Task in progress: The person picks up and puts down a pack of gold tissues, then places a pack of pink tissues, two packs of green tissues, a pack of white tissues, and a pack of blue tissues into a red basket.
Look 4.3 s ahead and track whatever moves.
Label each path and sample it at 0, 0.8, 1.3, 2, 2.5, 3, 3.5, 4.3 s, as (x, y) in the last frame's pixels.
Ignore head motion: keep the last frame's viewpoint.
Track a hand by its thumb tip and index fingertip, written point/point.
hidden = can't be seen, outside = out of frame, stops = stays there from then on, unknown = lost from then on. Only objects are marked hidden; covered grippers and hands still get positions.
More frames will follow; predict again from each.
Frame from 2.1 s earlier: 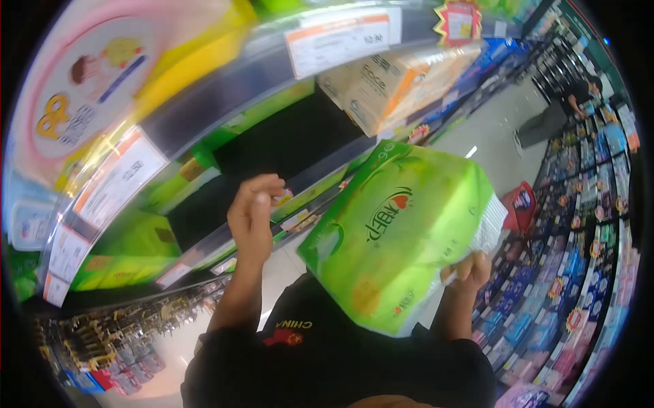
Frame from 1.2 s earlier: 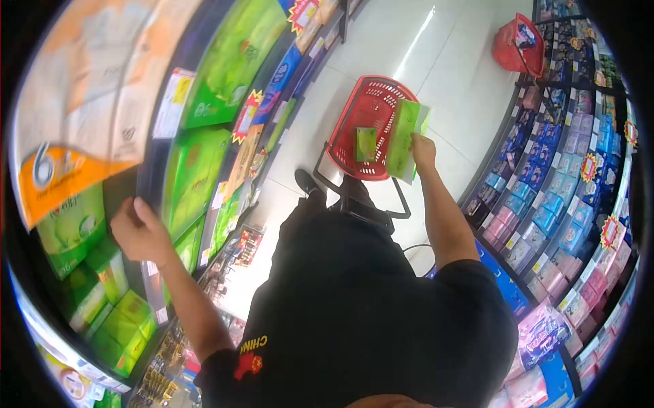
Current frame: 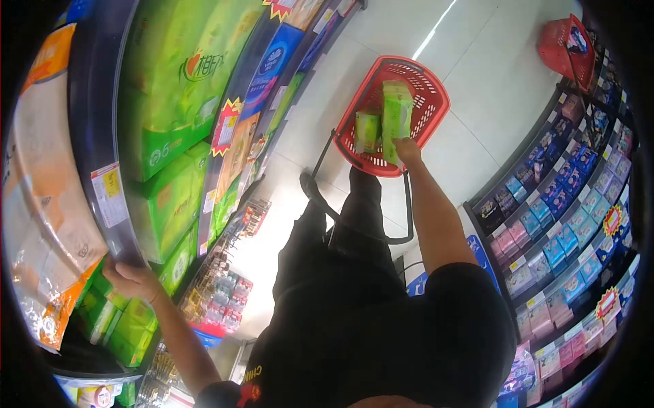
large green tissue pack: (396, 120) (397, 99) (377, 162) stops
cream and orange tissue pack: (46, 209) (46, 209) (46, 209) (46, 209) (25, 197) (19, 202) hidden (70, 215)
left hand: (115, 263)/(108, 255) (114, 263)/(108, 255) (115, 266)/(110, 265) (96, 305)/(81, 299) (63, 306)/(42, 298) (70, 316)/(47, 302) (74, 318)/(47, 306) (110, 325)/(81, 359)
right hand: (394, 143)/(394, 141) (389, 127)/(388, 128) (375, 141)/(372, 147) (332, 199)/(337, 199) (339, 204)/(342, 200) (332, 194)/(339, 185) (346, 168)/(351, 159) unknown

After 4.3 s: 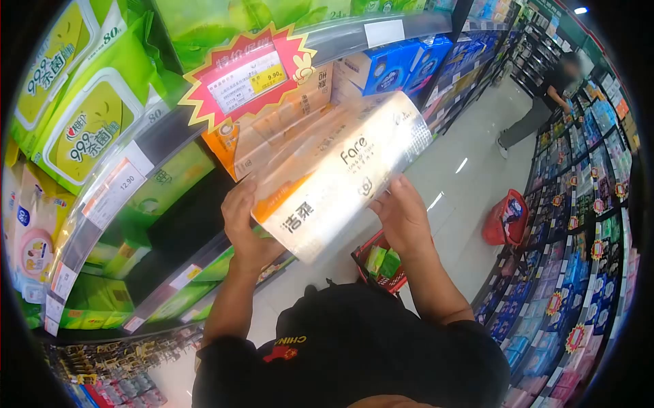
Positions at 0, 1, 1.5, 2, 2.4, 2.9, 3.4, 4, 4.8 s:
cream and orange tissue pack: (337, 175) (351, 200) (398, 215) (421, 249) (417, 269) (412, 268) (418, 273) (411, 257) (411, 265)
left hand: (296, 216)/(249, 193) (323, 242)/(310, 239) (352, 251)/(361, 220) (322, 181)/(311, 166) (323, 174)/(312, 166) (321, 170)/(308, 166) (317, 170)/(305, 168) stops
right hand: (398, 179)/(381, 169) (430, 211)/(421, 211) (454, 232)/(447, 230) (447, 248)/(444, 249) (438, 262)/(436, 265) (431, 262)/(428, 265) (434, 266)/(432, 269) (428, 251)/(425, 254) (423, 257)/(423, 261)

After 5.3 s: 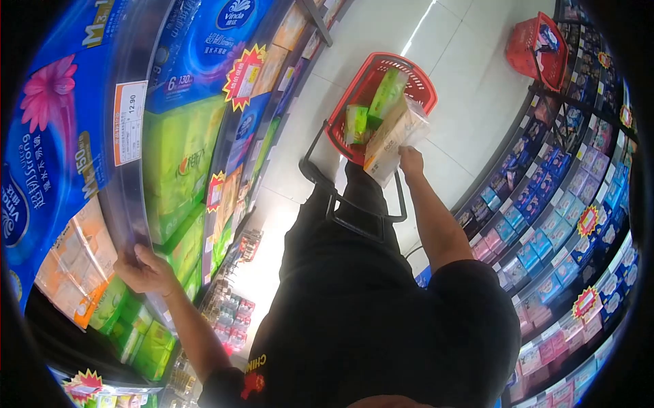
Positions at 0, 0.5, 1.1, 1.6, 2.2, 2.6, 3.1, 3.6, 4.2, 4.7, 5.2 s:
cream and orange tissue pack: (394, 140) (393, 133) (381, 93) (371, 87) (367, 100) stops
blue Vinda tissue pack: (46, 171) (46, 171) (46, 171) (46, 171) (46, 171) (46, 171) (46, 171) hidden (33, 112) hidden (139, 203)
left hand: (134, 243)/(125, 246) (134, 244)/(125, 246) (133, 244)/(124, 245) (133, 244)/(124, 246) (135, 243)/(124, 247) (136, 247)/(126, 250) (115, 296)/(92, 298) unknown
right hand: (401, 148)/(400, 151) (411, 135)/(407, 137) (382, 110)/(380, 111) (361, 115)/(364, 110) (355, 131)/(356, 127) (358, 165)/(361, 164) (311, 190)/(311, 184) (310, 233)/(311, 215) (342, 189)/(340, 174) (320, 149)/(317, 139) (200, 332)/(154, 271)

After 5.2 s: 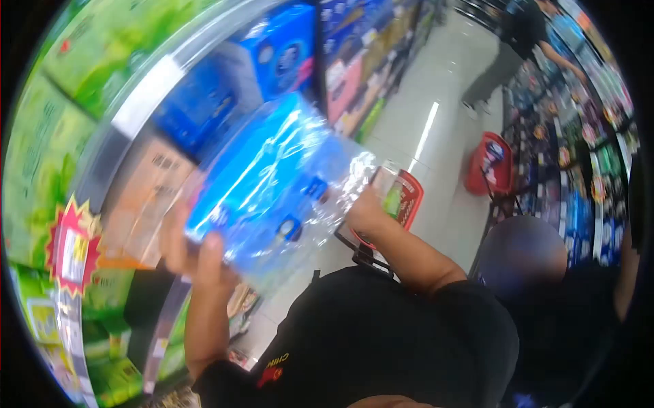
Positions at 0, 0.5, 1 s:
blue Vinda tissue pack: (268, 189) (279, 228) (306, 238)
left hand: (236, 229)/(210, 225) (287, 276)/(232, 243) (309, 273)/(285, 235)
right hand: (326, 188)/(315, 173) (356, 229)/(355, 182) (341, 233)/(341, 229)

